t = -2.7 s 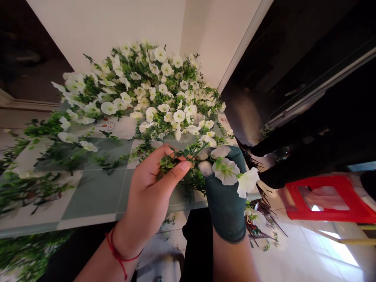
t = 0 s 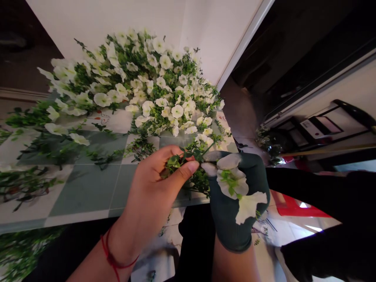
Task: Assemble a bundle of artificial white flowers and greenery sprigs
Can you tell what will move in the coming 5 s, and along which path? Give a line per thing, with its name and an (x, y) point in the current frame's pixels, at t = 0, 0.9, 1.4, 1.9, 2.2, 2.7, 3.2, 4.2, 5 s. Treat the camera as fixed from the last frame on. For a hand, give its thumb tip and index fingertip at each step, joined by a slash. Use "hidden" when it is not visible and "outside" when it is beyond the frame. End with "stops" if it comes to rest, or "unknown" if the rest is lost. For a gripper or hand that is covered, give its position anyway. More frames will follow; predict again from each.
bunch of white flowers and greenery: (191, 166) (186, 161) (193, 160) (204, 162) (203, 162) (201, 163) (202, 165) (204, 167) (207, 165)
white flower sprig: (240, 192) (242, 148) (272, 157) (317, 170) hidden (279, 159) (274, 160) (286, 174) (280, 193)
left hand: (197, 160)/(189, 166) (184, 151)/(180, 146) (180, 145)/(177, 149) (186, 150)/(183, 151) (197, 154)/(190, 155) (198, 163)/(198, 171) (198, 166)/(200, 178) (192, 169)/(208, 171) (183, 165)/(204, 169)
right hand: (206, 164)/(217, 167) (230, 152)/(213, 152) unknown

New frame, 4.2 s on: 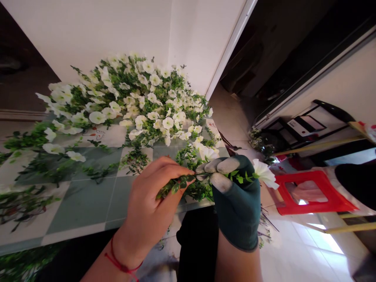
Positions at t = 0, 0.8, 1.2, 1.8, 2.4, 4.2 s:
bunch of white flowers and greenery: (191, 174) (192, 171) (189, 172) (188, 170) (185, 168) outside
white flower sprig: (251, 175) (253, 190) (242, 190) (227, 183) (142, 115) hidden
left hand: (181, 177)/(194, 177) (172, 173)/(190, 175) (168, 174)/(186, 174) (168, 179)/(186, 175) (158, 151)/(154, 156) unknown
right hand: (209, 176)/(223, 172) (211, 180)/(212, 175) (207, 178)/(207, 177) (200, 178)/(197, 179) (218, 170)/(221, 169) unknown

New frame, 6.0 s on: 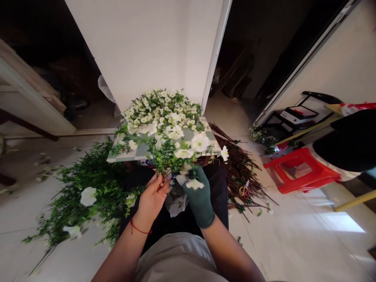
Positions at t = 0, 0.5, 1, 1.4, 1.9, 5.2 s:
bunch of white flowers and greenery: (170, 157) (155, 154) (145, 152) (140, 154) (152, 157) (186, 170)
left hand: (164, 176)/(159, 182) (160, 174)/(157, 179) (161, 173)/(157, 173) (158, 174)/(155, 174) (163, 178)/(159, 180) (184, 194)/(182, 198)

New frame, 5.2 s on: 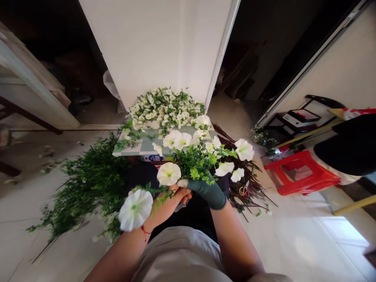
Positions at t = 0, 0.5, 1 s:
bunch of white flowers and greenery: (191, 164) (203, 160) (215, 155)

